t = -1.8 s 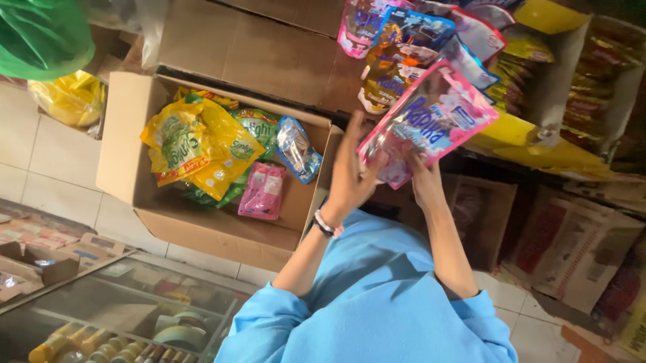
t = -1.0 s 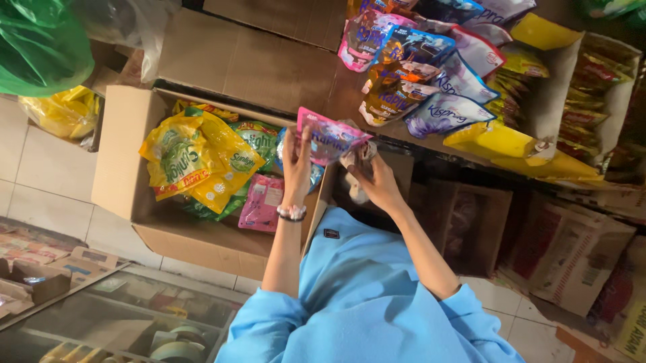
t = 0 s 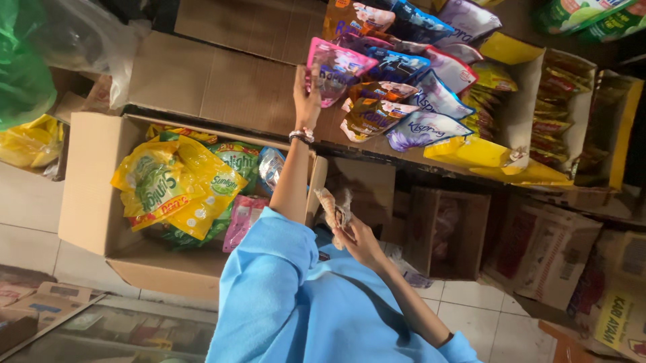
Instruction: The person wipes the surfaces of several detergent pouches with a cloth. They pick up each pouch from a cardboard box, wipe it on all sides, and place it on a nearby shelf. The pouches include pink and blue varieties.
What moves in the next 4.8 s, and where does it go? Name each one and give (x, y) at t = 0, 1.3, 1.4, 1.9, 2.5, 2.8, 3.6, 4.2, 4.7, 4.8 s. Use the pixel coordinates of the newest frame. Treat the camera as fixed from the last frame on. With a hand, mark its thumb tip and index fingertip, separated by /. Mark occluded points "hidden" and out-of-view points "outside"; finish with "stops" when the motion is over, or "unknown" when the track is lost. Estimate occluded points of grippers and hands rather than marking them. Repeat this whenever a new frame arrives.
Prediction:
blue Rapika pouch: (275, 169) (276, 174) (274, 173) (274, 178) (308, 186) (337, 198) (379, 208) (466, 163) (509, 137) (502, 134)
beige wiping cloth: (335, 211) (320, 208) (319, 209) (316, 212) (330, 190) hidden hidden (460, 253) (501, 168) (500, 167)
left hand: (316, 65)/(317, 63) (299, 203)/(291, 183) (304, 199)/(293, 176) (293, 208)/(289, 184) (299, 224)/(312, 208) (354, 251)/(374, 239) (345, 170)/(358, 171) (435, 116)/(464, 135) (497, 92)/(513, 124) (493, 91)/(506, 123)
right hand: (335, 229)/(337, 220) (332, 228)/(329, 215) (331, 229)/(328, 216) (330, 226)/(320, 213) (333, 212)/(307, 207) (385, 184)/(335, 183) (409, 195)/(389, 183) (525, 260)/(477, 242) (515, 165)/(512, 155) (492, 153)/(490, 135)

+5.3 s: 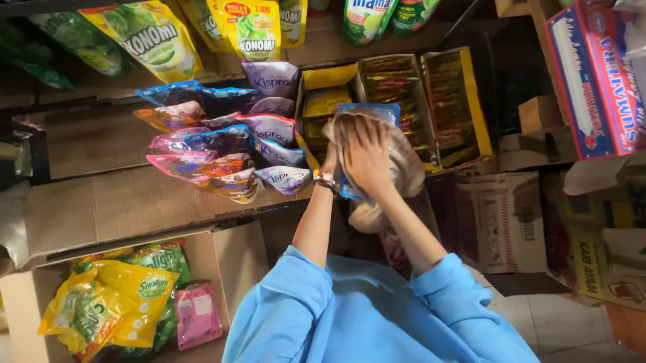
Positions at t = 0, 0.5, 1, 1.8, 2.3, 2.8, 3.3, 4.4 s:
beige wiping cloth: (382, 163) (381, 160) (378, 179) (413, 200) (372, 163) (374, 160) (381, 161) (366, 189)
left hand: (341, 115)/(359, 104) (324, 112)/(353, 103) (342, 116)/(365, 123) (334, 120)/(366, 133) (337, 118)/(351, 109) (338, 123)/(349, 110) (340, 118)/(356, 116) (339, 116)/(371, 128)
right hand: (345, 136)/(353, 111) (343, 137)/(350, 116) (346, 177)/(356, 154) (418, 202)/(421, 187) (340, 134)/(348, 114) (338, 133)/(339, 118) (348, 123)/(362, 102) (348, 194)/(348, 183)

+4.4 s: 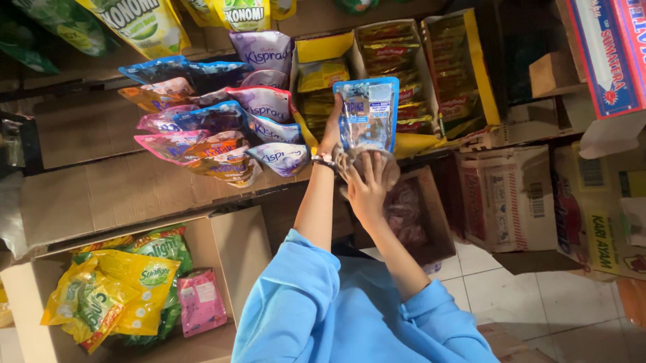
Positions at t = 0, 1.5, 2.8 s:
blue Rapika pouch: (367, 121) (361, 131) (405, 129)
beige wiping cloth: (367, 166) (378, 135) (382, 191)
left hand: (337, 90)/(370, 102) (339, 93)/(355, 86) (384, 115)/(370, 92)
right hand: (349, 172)/(349, 161) (346, 97)/(353, 68) (401, 175)/(404, 163)

